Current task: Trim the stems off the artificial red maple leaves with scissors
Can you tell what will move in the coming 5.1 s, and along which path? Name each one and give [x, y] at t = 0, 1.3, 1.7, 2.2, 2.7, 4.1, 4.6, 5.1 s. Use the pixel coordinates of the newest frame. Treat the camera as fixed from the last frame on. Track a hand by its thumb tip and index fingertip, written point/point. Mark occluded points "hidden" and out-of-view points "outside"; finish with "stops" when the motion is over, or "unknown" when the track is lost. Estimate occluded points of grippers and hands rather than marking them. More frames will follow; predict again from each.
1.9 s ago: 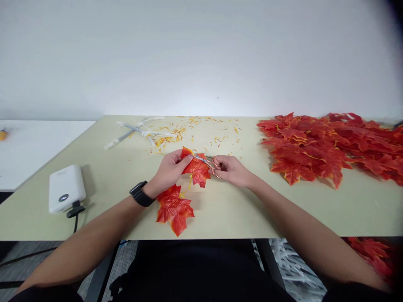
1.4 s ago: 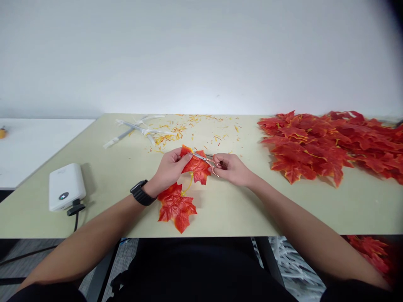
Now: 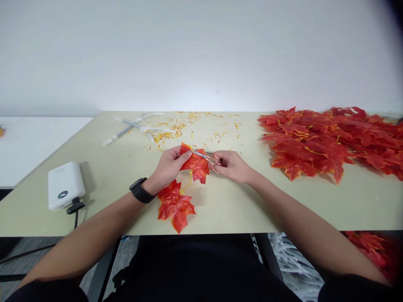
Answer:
small metal scissors: [207, 158] [216, 142] [216, 145] [216, 142] [209, 151] [209, 156] stops
left hand: [195, 152]/[194, 156] [201, 157]/[198, 158] [202, 158]/[200, 161] [196, 154]/[195, 156] [193, 150]/[191, 155] [193, 152]/[190, 160] stops
right hand: [213, 167]/[223, 165] [210, 156]/[221, 158] [209, 157]/[220, 159] [213, 154]/[224, 158] [213, 162]/[226, 162] [211, 165]/[223, 165] stops

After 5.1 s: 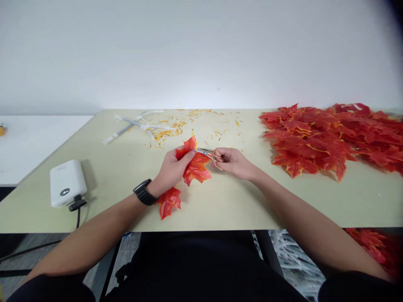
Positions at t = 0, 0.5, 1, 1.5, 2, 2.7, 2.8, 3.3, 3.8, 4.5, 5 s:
small metal scissors: [209, 154] [208, 155] [207, 154] [206, 155] [205, 156] [204, 156] [204, 156] [203, 157] [202, 158] [201, 157] [203, 154]
right hand: [212, 164]/[224, 161] [214, 166]/[224, 161] [211, 166]/[224, 163] [212, 166]/[223, 163] [211, 166]/[223, 164] [210, 167]/[220, 165] [210, 167]/[220, 165] [207, 167]/[218, 167] [205, 168]/[216, 169] [204, 167]/[215, 169] [207, 166]/[218, 166]

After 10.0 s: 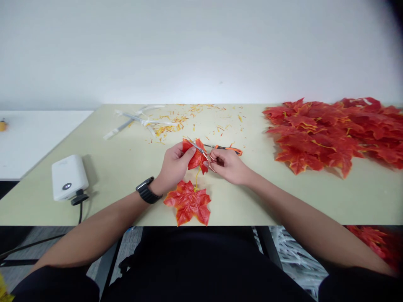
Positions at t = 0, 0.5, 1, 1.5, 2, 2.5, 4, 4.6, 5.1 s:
red artificial maple leaf sprig: [198, 160] [199, 159] [198, 160] [198, 160] [198, 160] [198, 160] [195, 165] stops
left hand: [198, 148]/[197, 153] [195, 143]/[195, 153] [195, 144]/[195, 153] [195, 145]/[196, 153] [195, 145]/[196, 153] [195, 146]/[196, 153] [196, 146]/[193, 154] [195, 150]/[190, 158] [196, 150]/[189, 158]

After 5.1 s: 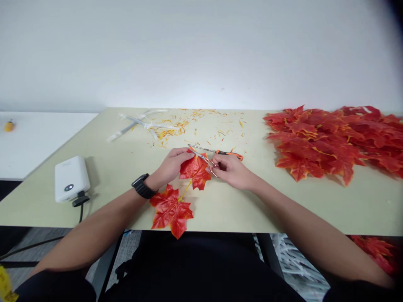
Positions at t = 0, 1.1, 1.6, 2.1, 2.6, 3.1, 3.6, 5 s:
red artificial maple leaf sprig: [194, 172] [194, 173] [194, 173] [198, 172] [201, 169] [202, 166] [202, 168] [203, 170]
small metal scissors: [206, 160] [206, 162] [205, 162] [218, 143] [217, 142] [220, 142] [217, 142] [220, 138]
left hand: [197, 154]/[190, 162] [198, 155]/[192, 162] [199, 156]/[193, 163] [201, 153]/[193, 162] [199, 151]/[192, 161] [199, 149]/[193, 159] [200, 150]/[192, 160] [207, 160]/[207, 162]
right hand: [209, 169]/[222, 170] [206, 170]/[221, 172] [207, 170]/[221, 172] [212, 151]/[222, 161] [214, 154]/[225, 159] [216, 153]/[226, 157] [215, 155]/[226, 158] [211, 158]/[223, 160]

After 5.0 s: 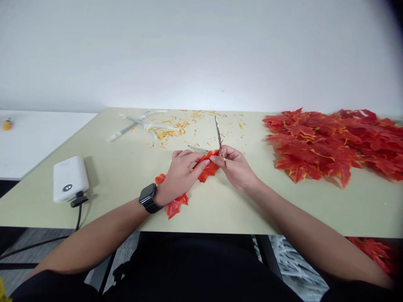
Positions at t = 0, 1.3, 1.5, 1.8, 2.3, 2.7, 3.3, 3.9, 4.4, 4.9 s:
red artificial maple leaf sprig: [203, 171] [194, 167] stops
small metal scissors: [220, 139] [205, 152] [206, 153] [205, 153] [204, 154] [205, 154] [204, 155] [208, 151] [205, 153] [204, 153]
left hand: [207, 161]/[207, 163] [195, 150]/[198, 153] [197, 149]/[200, 154] [196, 150]/[200, 154] [195, 150]/[199, 154] [195, 151]/[198, 156] [195, 152]/[195, 161] [195, 151]/[197, 156] [194, 151]/[199, 154] [195, 151]/[197, 159]

